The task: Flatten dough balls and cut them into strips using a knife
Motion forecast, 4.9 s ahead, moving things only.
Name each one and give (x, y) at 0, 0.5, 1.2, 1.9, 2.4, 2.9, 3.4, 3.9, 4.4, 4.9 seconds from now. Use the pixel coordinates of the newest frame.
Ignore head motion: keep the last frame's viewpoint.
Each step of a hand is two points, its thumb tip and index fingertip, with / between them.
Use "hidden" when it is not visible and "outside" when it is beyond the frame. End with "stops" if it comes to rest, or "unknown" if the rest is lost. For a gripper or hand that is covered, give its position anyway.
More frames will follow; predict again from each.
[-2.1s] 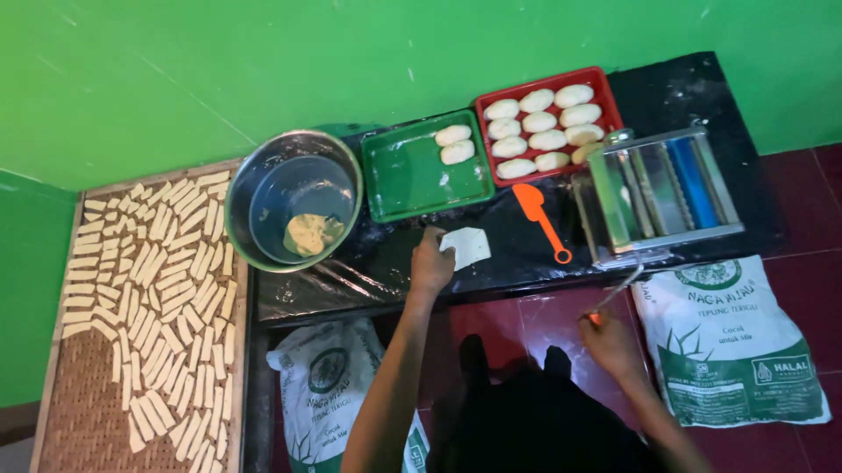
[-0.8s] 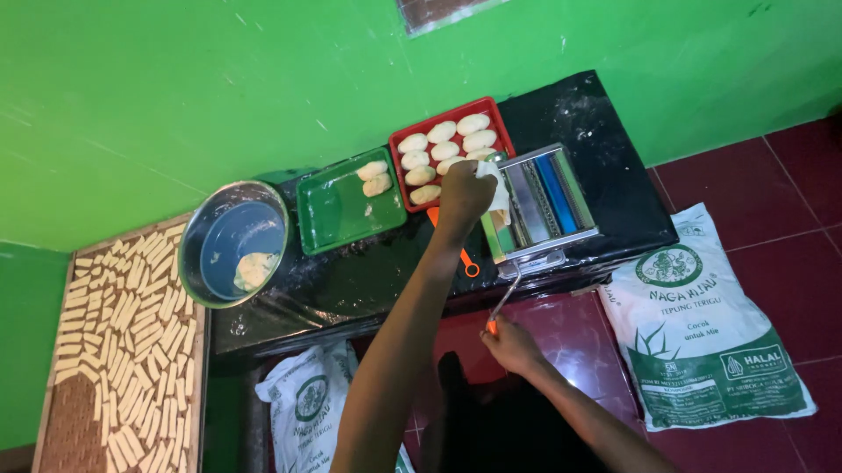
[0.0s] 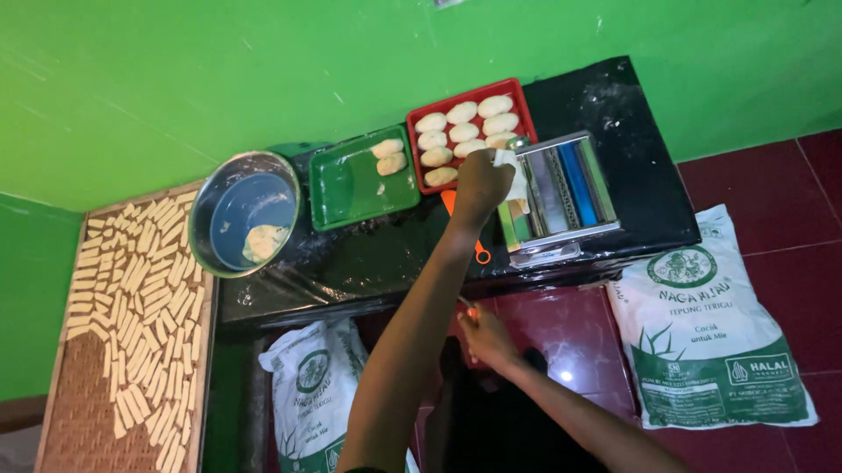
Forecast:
pasta machine crank with orange grip: (470, 309) (511, 346) (504, 312) (488, 311) (498, 312) (522, 302) (566, 295) (581, 288) (533, 297) (490, 306)
left hand: (510, 167)/(501, 158) (505, 172)/(500, 161) (507, 172)/(499, 164) (508, 173)/(501, 171) (518, 164)/(515, 168) (515, 161)/(509, 166) (511, 164)/(506, 168) stops
right hand: (461, 316)/(466, 327) (504, 319)/(495, 319) (506, 295)/(505, 299) (484, 278)/(483, 294) (485, 286)/(486, 289) (511, 306)/(512, 313) (551, 302)/(556, 304) (569, 291)/(579, 297) (523, 303)/(530, 309) (478, 313)/(479, 326)

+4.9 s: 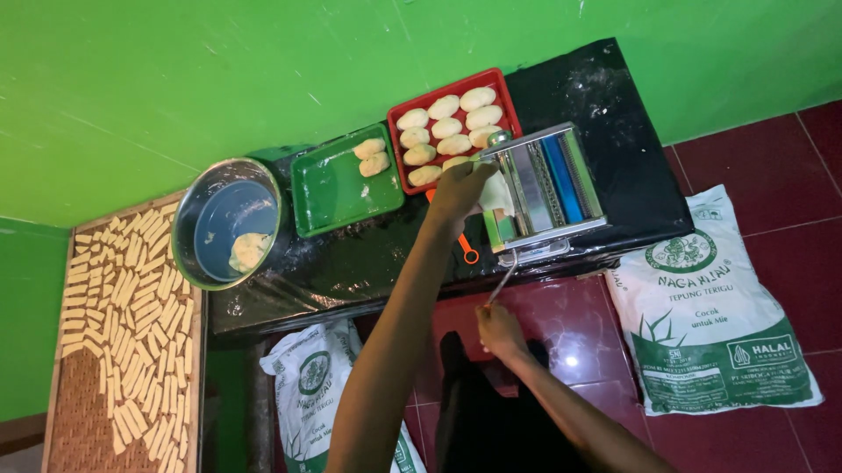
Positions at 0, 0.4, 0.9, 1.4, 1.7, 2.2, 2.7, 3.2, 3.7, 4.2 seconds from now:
pasta machine crank with orange grip: (488, 304) (475, 309) (525, 302) (582, 287) (551, 288) (491, 305) (474, 307) (541, 299) (575, 287) (544, 291)
left hand: (501, 165)/(492, 169) (500, 169)/(492, 173) (503, 166)/(491, 170) (504, 169)/(489, 173) (501, 170)/(492, 176) (497, 179)/(485, 179) (492, 199)/(488, 178) (494, 194)/(487, 174) (489, 194)/(488, 174) (496, 194)/(496, 180)
right hand: (476, 311)/(478, 324) (463, 313)/(465, 325) (511, 318)/(519, 315) (571, 291)/(582, 292) (544, 294)/(553, 301) (485, 314)/(488, 327) (461, 315)/(465, 329) (530, 306)/(541, 304) (565, 291)/(573, 290) (535, 299)/(538, 312)

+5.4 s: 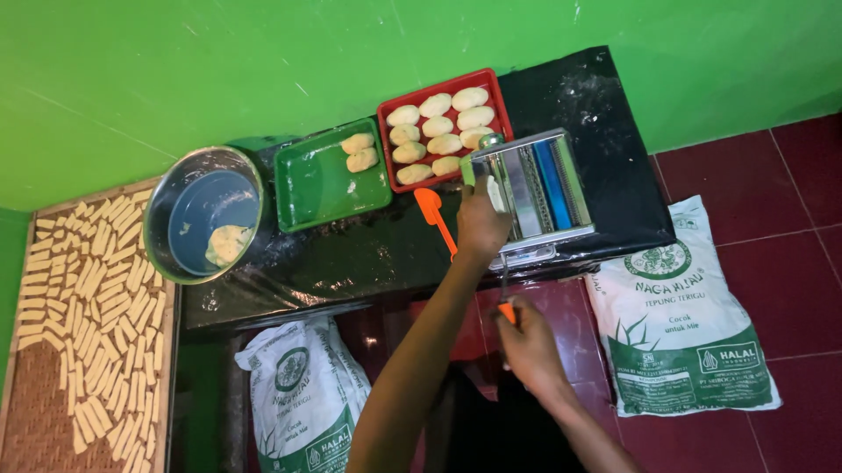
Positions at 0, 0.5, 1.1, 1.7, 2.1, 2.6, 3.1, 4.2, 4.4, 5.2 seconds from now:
flattened dough sheet: (495, 193) (495, 196) (496, 199) (499, 201) (502, 202) (501, 207) (503, 208) hidden hidden (462, 203)
pasta machine crank with orange grip: (507, 310) (568, 296) (528, 295) (492, 281) (474, 315) (529, 300) (572, 292) (483, 314) (500, 318) (500, 318)
left hand: (503, 218)/(488, 171) (513, 212)/(488, 176) (481, 197)/(484, 200) (481, 195)/(484, 200) (478, 198)/(491, 201) (478, 196)/(493, 193) (466, 184)/(493, 196) (462, 183)/(491, 193) (481, 196)/(487, 199) (452, 184)/(452, 184)
right hand: (500, 321)/(497, 307) (552, 301)/(559, 298) (521, 299)/(519, 305) (452, 327)/(449, 323) (469, 325)/(464, 328) (526, 315)/(521, 315) (570, 299)/(566, 310) (470, 318)/(489, 311) (508, 274)/(509, 272) (501, 199)/(509, 202)

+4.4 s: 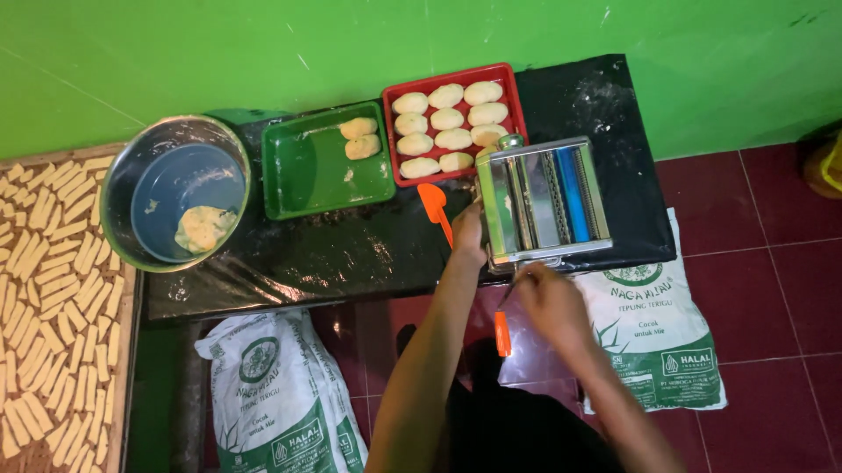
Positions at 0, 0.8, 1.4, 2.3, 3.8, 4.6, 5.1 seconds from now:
flattened dough sheet: hidden (470, 205) (442, 201) (354, 267) (359, 268) (351, 267) (351, 269)
small dough scrap: hidden hidden (503, 218) (441, 266) (469, 288) (476, 280) (450, 257)
left hand: (485, 197)/(489, 201) (462, 184)/(459, 183) (444, 183)/(439, 176) (320, 267)/(323, 258) (397, 262)/(388, 243) (427, 283)/(403, 250) (315, 297)/(306, 286)
right hand: (520, 284)/(519, 281) (512, 203)/(518, 207) (508, 214)/(509, 216) (427, 271)/(425, 268) (457, 295)/(456, 289) (462, 283)/(461, 280) (452, 255)/(455, 252)

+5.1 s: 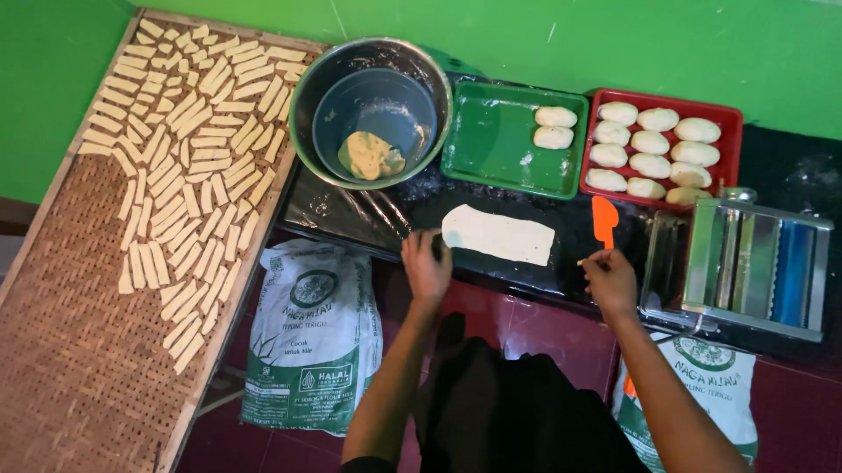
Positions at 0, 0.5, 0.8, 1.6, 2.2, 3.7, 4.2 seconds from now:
orange plastic knife: (606, 230) (606, 230) (606, 230) (606, 230) (606, 230) (624, 258) (482, 227)
small dough scrap: (581, 263) (578, 236) (572, 229) (565, 229) (567, 219) hidden hidden
left hand: (446, 247)/(442, 232) (450, 254)/(448, 249) (451, 253)/(446, 252) (470, 224)/(476, 219) (462, 222)/(467, 207) (462, 232)/(466, 215) (448, 229)/(452, 213)
right hand: (587, 262)/(588, 261) (581, 240)/(582, 238) (578, 232)/(576, 232) (572, 229)/(572, 229) (577, 217)/(576, 216) (626, 276)/(632, 283) (496, 264)/(503, 243)

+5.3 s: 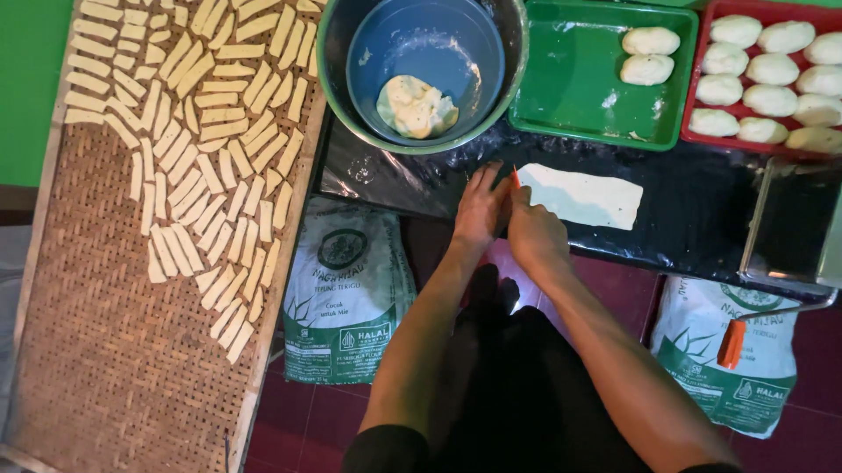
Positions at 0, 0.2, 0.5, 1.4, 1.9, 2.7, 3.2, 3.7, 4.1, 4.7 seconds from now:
orange plastic knife: (516, 187) (525, 197) (534, 219) (539, 170) (535, 177) (546, 232) (556, 182) (542, 165) (549, 160) (543, 164)
left hand: (516, 192)/(514, 179) (514, 192)/(512, 179) (505, 195)/(512, 175) (513, 205)/(513, 172) (518, 208)/(517, 170) (515, 212)/(517, 171) (512, 201)/(516, 165) (512, 200)/(515, 164) (523, 205)/(524, 167) (527, 201)/(529, 170)
right hand: (528, 220)/(527, 193) (537, 226)/(540, 201) (547, 251)/(547, 225) (557, 193)/(552, 172) (552, 194)/(551, 178) (565, 250)/(559, 240) (569, 205)/(563, 181) (556, 184)/(552, 168) (560, 179)/(558, 163) (559, 185)/(555, 167)

